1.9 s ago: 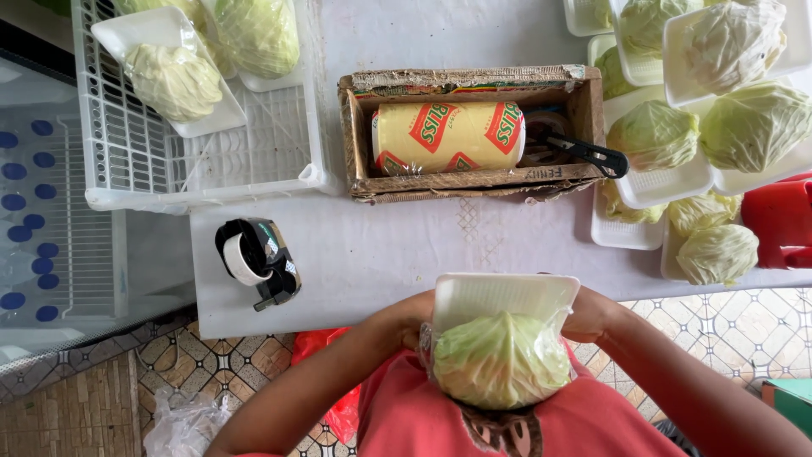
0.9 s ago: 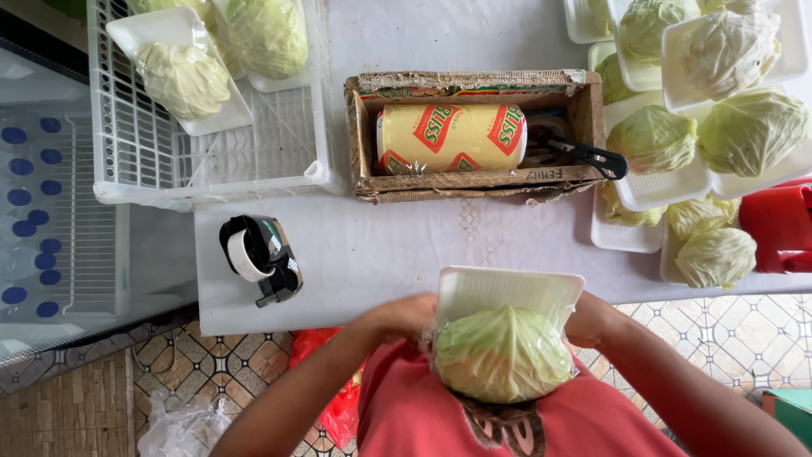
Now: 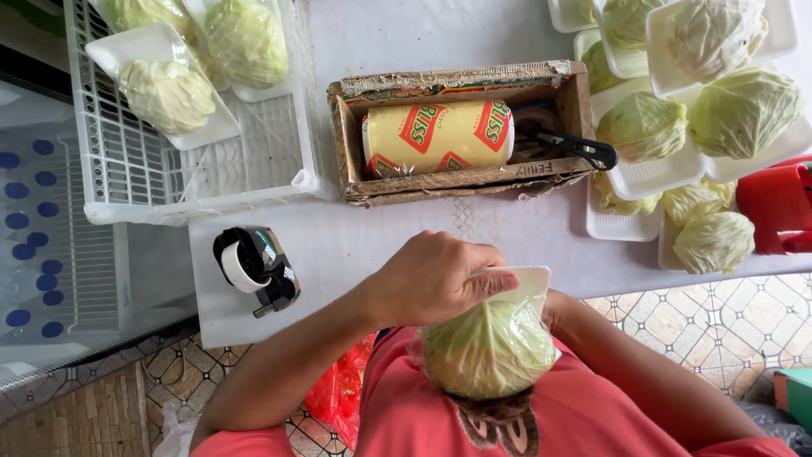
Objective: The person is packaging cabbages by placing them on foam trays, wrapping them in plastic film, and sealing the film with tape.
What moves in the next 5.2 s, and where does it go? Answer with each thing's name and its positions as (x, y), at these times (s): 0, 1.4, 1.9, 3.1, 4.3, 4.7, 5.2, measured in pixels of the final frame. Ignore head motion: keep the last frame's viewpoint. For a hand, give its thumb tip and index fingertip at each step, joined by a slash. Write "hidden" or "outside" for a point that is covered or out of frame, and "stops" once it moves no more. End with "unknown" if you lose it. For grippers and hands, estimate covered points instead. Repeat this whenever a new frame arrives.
cabbage on a white foam tray in plastic film: (490, 333) (459, 235) (492, 290) (478, 320) (494, 328) (495, 332) (489, 335)
left hand: (516, 272)/(496, 282) (375, 207)/(396, 212) (407, 259)/(436, 270) (490, 264)/(501, 265) (493, 301)/(477, 303) (501, 289)/(483, 299) (522, 260)/(510, 271)
right hand: (530, 299)/(523, 300) (562, 236)/(521, 221) (574, 233)/(522, 249) (553, 255)/(492, 258) (576, 273)/(510, 284) (579, 278)/(509, 289) (581, 291)/(516, 300)

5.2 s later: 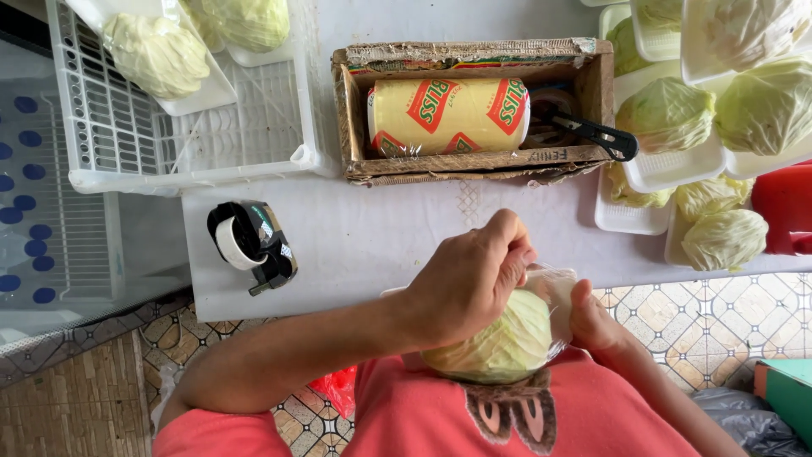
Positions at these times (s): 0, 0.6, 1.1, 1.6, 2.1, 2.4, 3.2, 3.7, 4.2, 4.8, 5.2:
cabbage on a white foam tray in plastic film: (490, 325) (485, 330) (483, 319) (485, 305) (487, 310) (487, 309) (490, 307) (487, 312) (487, 318) stops
left hand: (532, 252)/(518, 263) (584, 271)/(578, 285) (535, 220)/(529, 236) (531, 242)/(509, 257) (524, 227)/(510, 245) (525, 212)/(502, 238) (503, 195)/(506, 235) (477, 263)/(479, 271) (483, 249)/(477, 258) (453, 309)/(436, 299) (447, 241)/(439, 263)
right hand: (586, 284)/(517, 288) (577, 322)/(530, 308) (564, 346)/(498, 291) (581, 304)/(502, 272) (541, 236)/(520, 264) (518, 232)/(519, 249) (495, 232)/(498, 239) (510, 231)/(511, 239) (515, 236)/(518, 247) (523, 245)/(523, 257) (526, 243)/(524, 256)

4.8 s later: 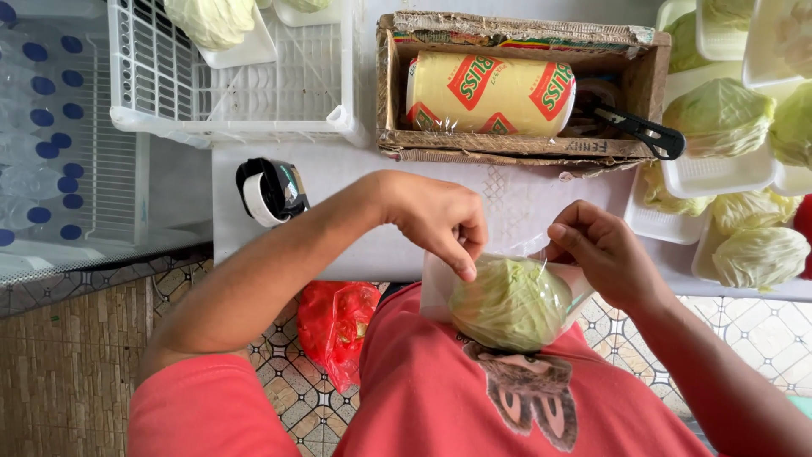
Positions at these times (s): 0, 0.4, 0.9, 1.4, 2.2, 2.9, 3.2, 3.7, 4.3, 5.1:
cabbage on a white foam tray in plastic film: (506, 298) (506, 298) (507, 299) (510, 302) (506, 301) (507, 307) (518, 309) (505, 293) (493, 171) (549, 221)
left hand: (472, 279)/(455, 268) (475, 211)/(463, 232) (470, 197)/(460, 219) (462, 206)/(458, 227) (478, 263)/(480, 273) (472, 216)/(479, 207) (535, 303)/(533, 270) (503, 351)/(526, 241) (487, 185)/(460, 168) (484, 318)/(472, 311)
right hand: (549, 228)/(547, 240) (552, 226)/(548, 240) (540, 260)/(543, 263) (546, 231)/(549, 248) (505, 254)/(510, 264) (514, 259)/(515, 267) (519, 260)/(517, 263) (537, 228)/(526, 223) (586, 237)/(554, 208) (682, 212)/(595, 191)

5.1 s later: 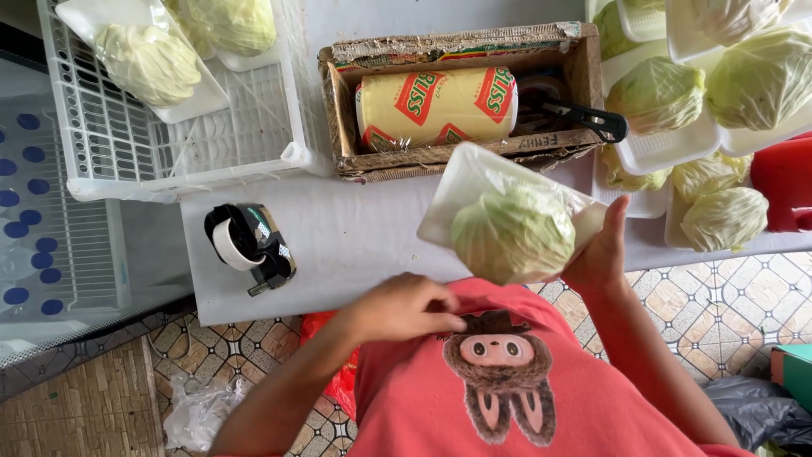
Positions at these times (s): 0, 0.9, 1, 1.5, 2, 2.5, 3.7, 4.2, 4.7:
cabbage on a white foam tray in plastic film: (510, 221) (498, 298) (498, 298) (479, 322) (488, 323) (485, 325) (484, 323) (488, 320) (481, 317)
left hand: (467, 327)/(455, 321) (510, 266)/(492, 267) (504, 255)/(491, 257) (470, 217)/(464, 220) (447, 307)/(421, 288) (458, 255)/(437, 270) (484, 277)/(478, 296) (479, 275)/(496, 292) (461, 252)/(462, 272)
right hand: (629, 193)/(549, 185) (592, 247)/(510, 246) (590, 247)/(510, 249) (589, 275)/(499, 283) (606, 281)/(517, 280) (602, 286)/(521, 284) (592, 276)/(498, 279) (598, 283)/(491, 258) (601, 271)/(474, 277)

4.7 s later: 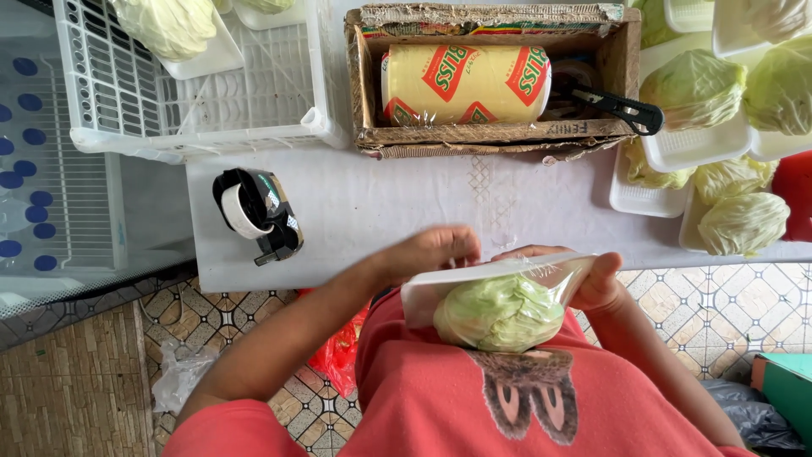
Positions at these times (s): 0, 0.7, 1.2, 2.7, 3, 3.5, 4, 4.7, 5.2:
cabbage on a white foam tray in plastic film: (497, 302) (504, 301) (492, 301) (393, 228) (384, 218) stops
left hand: (481, 236)/(479, 256) (510, 248)/(503, 250) (496, 271)/(488, 281) (383, 218)/(381, 214) (372, 211)/(358, 199) (357, 219)/(347, 206) (340, 233)/(344, 223) (289, 256)/(280, 248) (293, 248)/(283, 238)
right hand: (629, 263)/(491, 262) (648, 275)/(526, 210) (605, 255)/(514, 232) (374, 297)/(374, 248) (371, 280)/(361, 241) (378, 303)/(360, 261) (344, 317)/(333, 307) (267, 250)/(271, 248) (296, 351)/(300, 360)

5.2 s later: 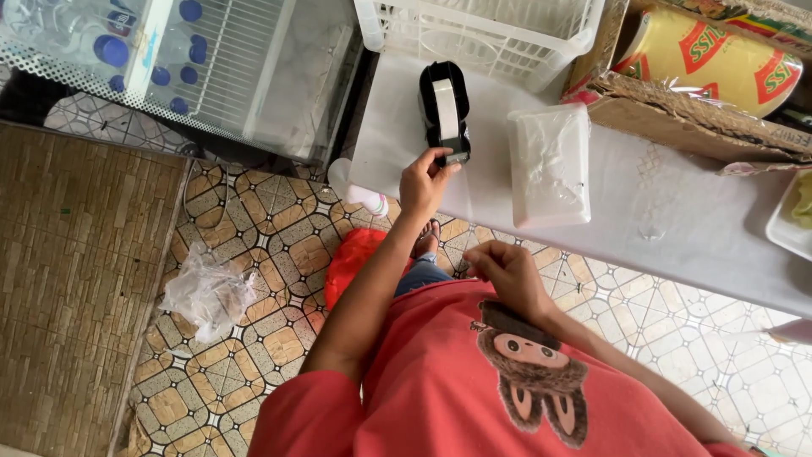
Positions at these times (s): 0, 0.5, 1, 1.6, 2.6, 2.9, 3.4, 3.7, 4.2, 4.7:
strip of clear tape: (462, 209) (464, 209) (464, 204) (512, 199) (527, 161) (527, 158) (528, 160) (528, 163) (530, 166) (545, 159)
left hand: (460, 166)/(451, 154) (454, 159)/(459, 167) (451, 163)/(451, 168) (512, 159)/(505, 151) (520, 111)/(514, 111) (523, 110)/(520, 109) (523, 112)/(511, 98) (522, 112)/(519, 108) (521, 109)/(524, 103) (544, 108)/(541, 105)
right hand: (470, 253)/(466, 264) (475, 252)/(470, 258) (481, 247)/(475, 250) (530, 246)/(538, 214) (543, 197)/(557, 183) (543, 191)/(556, 176) (539, 195)/(549, 181) (540, 204)/(550, 195) (534, 213)/(548, 207) (545, 207)/(551, 201)

